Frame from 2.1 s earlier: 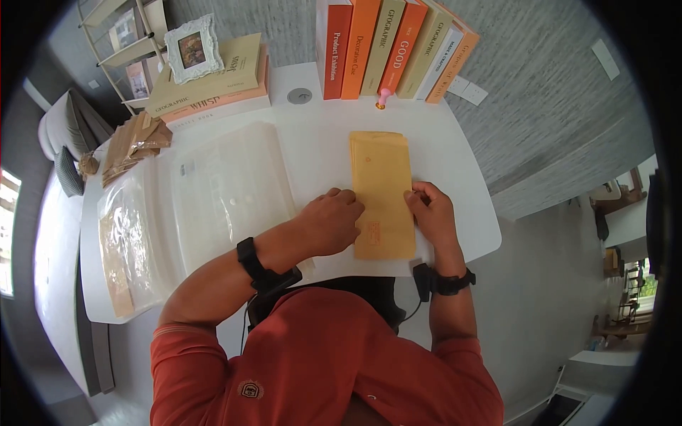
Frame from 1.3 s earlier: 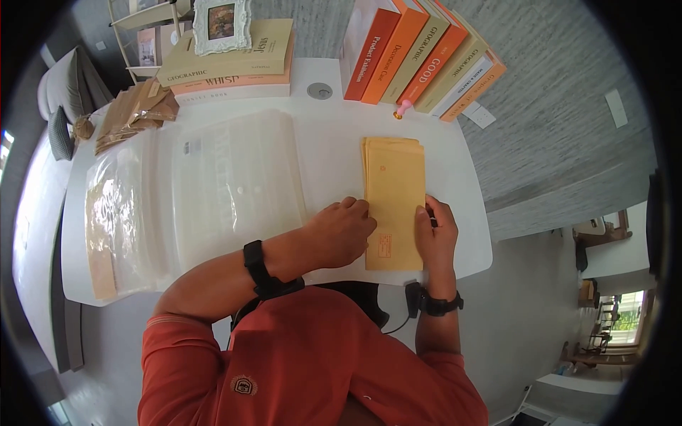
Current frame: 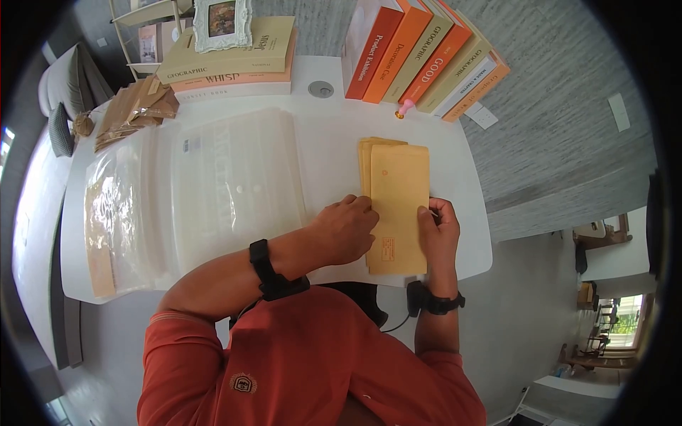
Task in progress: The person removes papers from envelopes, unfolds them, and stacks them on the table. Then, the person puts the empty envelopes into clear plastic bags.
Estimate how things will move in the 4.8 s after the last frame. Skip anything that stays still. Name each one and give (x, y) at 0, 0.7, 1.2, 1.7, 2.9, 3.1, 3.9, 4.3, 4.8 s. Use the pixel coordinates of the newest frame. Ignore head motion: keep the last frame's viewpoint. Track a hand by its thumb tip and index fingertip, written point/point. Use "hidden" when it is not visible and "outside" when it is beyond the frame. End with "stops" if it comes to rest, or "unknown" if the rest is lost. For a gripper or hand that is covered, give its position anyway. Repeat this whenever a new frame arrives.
bunch of yellow envelopes: (400, 209) (476, 204) (483, 196) (361, 186) (262, 178) (263, 148) (196, 175) (209, 181) (87, 237)
clear plastic snap bag: (239, 184) (239, 184) (239, 184) (238, 206) (247, 175) (252, 133) (238, 138) (246, 145) (111, 209)
left hand: (368, 236)/(366, 227) (206, 160)/(206, 150) (215, 188)/(216, 173) (283, 171)/(315, 161) (179, 170)/(195, 167) (168, 181)/(188, 162) (143, 202)/(150, 178) (156, 188)/(165, 167) (60, 230)/(61, 212)
right hand: (424, 208)/(425, 203) (496, 215)/(496, 204) (481, 214)/(480, 202) (378, 207)/(360, 182) (278, 179)/(267, 162) (284, 176)/(278, 148) (530, 193)/(520, 166) (337, 182)/(322, 181) (383, 189)/(379, 188)

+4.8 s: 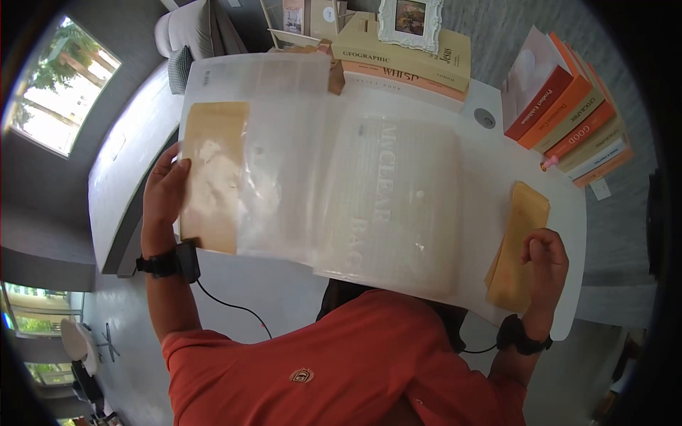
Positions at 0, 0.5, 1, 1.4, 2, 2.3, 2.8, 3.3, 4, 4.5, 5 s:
bunch of yellow envelopes: (520, 243) (520, 243) (526, 253) (528, 250) (565, 236) (530, 217) (544, 198) (458, 204) (458, 209) (475, 198) (459, 216)
clear plastic bag with grid print: (389, 204) (389, 204) (389, 204) (389, 204) (389, 204) (389, 204) (389, 204) (389, 204) (397, 206) (406, 206) (419, 213)
left hand: (186, 160)/(192, 143) (427, 241)/(450, 212) (519, 248)/(513, 228) (517, 254)/(512, 229) (543, 234)/(547, 226) (501, 219)/(496, 213) (429, 175)/(440, 164) (416, 190)/(419, 175) (442, 194)/(465, 195) (416, 183)/(428, 186) (456, 187)/(461, 184)
right hand: (536, 240)/(531, 237) (538, 257)/(546, 260) (536, 263)/(541, 259) (540, 265)/(551, 256) (558, 264)/(561, 251) (532, 242)/(534, 225) (538, 239)/(537, 221) (476, 223)/(467, 208) (480, 231)/(465, 217) (492, 214)/(479, 204) (475, 229)/(463, 222)

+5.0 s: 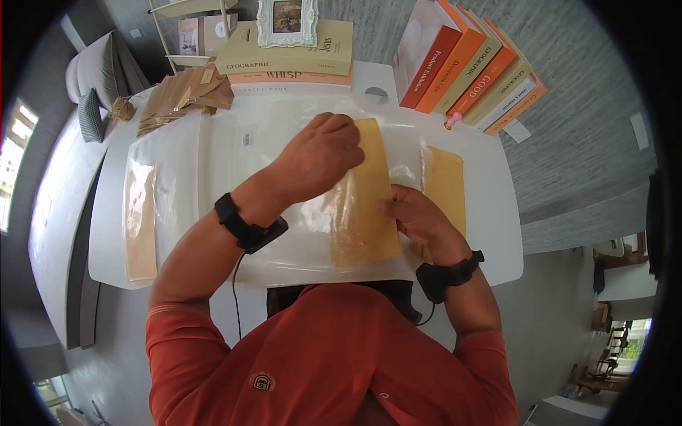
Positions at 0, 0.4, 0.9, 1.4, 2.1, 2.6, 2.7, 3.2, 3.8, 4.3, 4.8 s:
bunch of yellow envelopes: (363, 194) (349, 175) (359, 168) (307, 166) (273, 165) (124, 211) (148, 213) stops
bunch of yellow envelopes: (444, 197) (444, 197) (444, 197) (444, 197) (444, 197) (444, 197) (444, 197) (444, 197) (446, 196) (439, 186) (415, 165)
clear plastic bag with grid print: (320, 202) (333, 187) (384, 140) (353, 144) (320, 133) (159, 190) (172, 194) stops
left hand: (346, 167)/(350, 162) (254, 134)/(246, 128) (296, 159)/(319, 148) (299, 199)/(303, 178) (247, 199)/(254, 166) (106, 217)/(106, 196) (112, 218)/(103, 203) (422, 226)/(422, 207) (420, 233)/(423, 213) (358, 194)/(369, 179) (286, 179)/(286, 168)
right hand: (379, 202)/(367, 198) (377, 193)/(360, 181) (383, 208)/(368, 190) (369, 212)/(351, 201) (394, 191)/(385, 190) (440, 210)/(435, 208) (458, 212)/(457, 207) (467, 221)/(476, 209) (467, 223)/(475, 208) (462, 215)/(461, 209) (448, 182)/(449, 179)

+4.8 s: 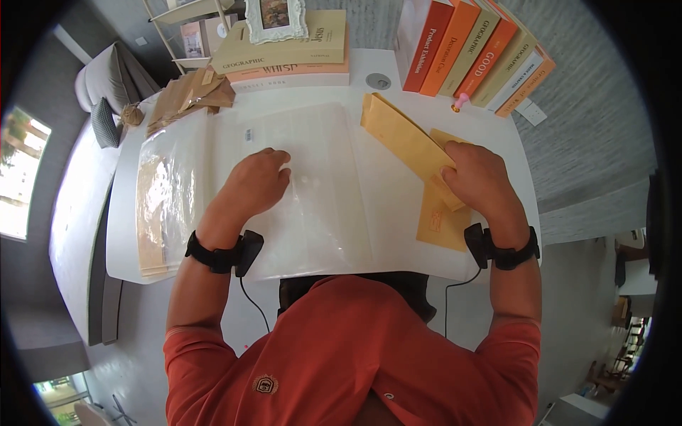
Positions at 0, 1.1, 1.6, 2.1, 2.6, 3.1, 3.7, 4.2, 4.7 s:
bunch of yellow envelopes: (417, 149) (459, 138) (380, 171) (399, 170) (402, 169) (400, 169) (371, 192) (363, 184) (406, 164)
clear plastic snap bag: (300, 189) (315, 190) (311, 190) (303, 192) (289, 206) (293, 224) (320, 210) (341, 176) (427, 117)
left hand: (283, 171)/(284, 160) (346, 169)/(368, 156) (323, 193)/(357, 182) (318, 198)/(345, 192) (318, 203)/(350, 193) (300, 266)/(329, 232) (329, 205)/(336, 201) (286, 130)/(279, 121) (341, 158)/(364, 147)
right hand: (451, 166)/(454, 162) (471, 166)/(462, 145) (397, 183)/(391, 181) (411, 184)/(411, 184) (411, 182)/(411, 182) (407, 183)/(411, 187) (385, 195)/(380, 195) (385, 198)/(368, 180) (434, 204)/(423, 191)

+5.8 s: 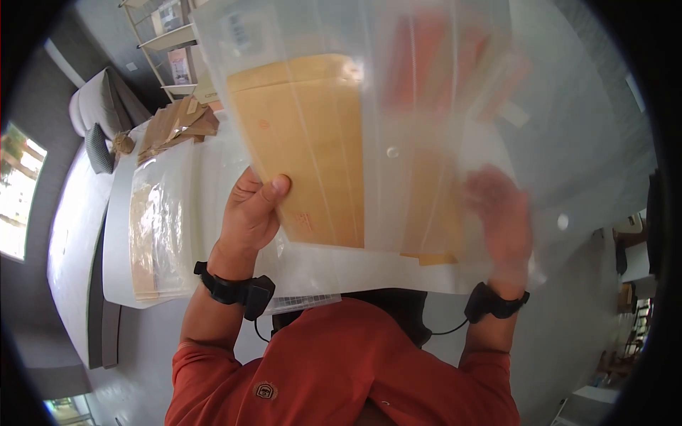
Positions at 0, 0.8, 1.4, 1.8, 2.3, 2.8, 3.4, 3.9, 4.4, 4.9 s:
bunch of yellow envelopes: (307, 152) (146, 245) stops
bunch of yellow envelopes: (434, 208) (434, 208) (436, 226) (447, 275) (489, 227) (468, 207) (398, 206) (400, 202) (402, 190) (434, 180)
clear plastic snap bag: (352, 122) (167, 226) stops
clear plastic bag with grid print: (293, 261) (293, 261) (293, 261) (293, 261) (293, 261) (316, 250) (316, 226) (345, 221) (348, 225) (388, 216)
left hand: (280, 177)/(295, 156) (114, 246)/(107, 229) (415, 199)/(423, 151) (431, 261)/(444, 221) (250, 225)/(250, 200) (316, 229)/(317, 209) (320, 220)/(327, 180) (343, 208)/(352, 158) (383, 211)/(403, 198) (353, 196)/(367, 195)
right hand: (519, 188)/(490, 171) (442, 205)/(453, 188) (460, 283)/(463, 270) (469, 294)/(455, 287) (511, 263)/(518, 237) (493, 228)/(491, 219) (412, 215)/(403, 209) (413, 215)/(405, 208) (418, 209)/(404, 195) (438, 195)/(431, 187)

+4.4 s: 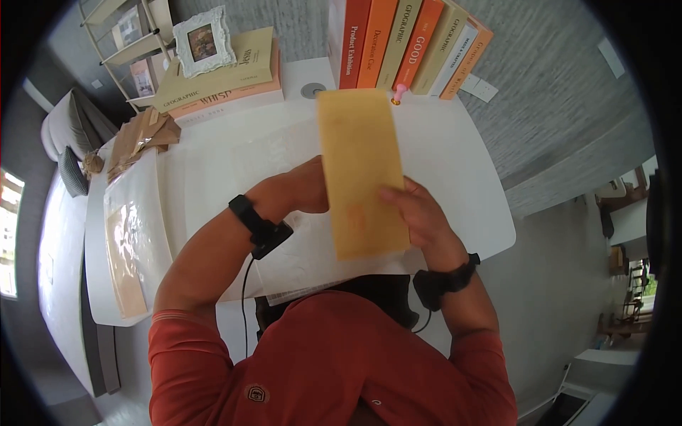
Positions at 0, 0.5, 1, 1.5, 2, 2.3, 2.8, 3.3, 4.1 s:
bunch of yellow envelopes: (363, 174) (398, 160) (355, 191) (337, 156) (299, 207) (132, 227) (105, 279) (126, 261) (191, 317)
clear plastic bag with grid print: (298, 213) (318, 205) (335, 205) (335, 154) (352, 185) (178, 171) (116, 237) (142, 242) (197, 283)
left hand: (347, 197)/(367, 182) (315, 185)/(329, 183) (327, 155)/(321, 111) (264, 184)/(278, 172) (278, 212)/(289, 193) (106, 262)/(106, 227) (84, 282)/(87, 256) (107, 246)/(109, 250) (156, 322)/(167, 312)
right hand: (382, 191)/(367, 178) (404, 175)/(396, 168) (369, 196)/(356, 189) (376, 206)/(360, 189) (348, 239)/(340, 235) (543, 215)/(528, 206) (137, 263)/(143, 250) (150, 221)/(181, 201) (192, 251)/(199, 214)

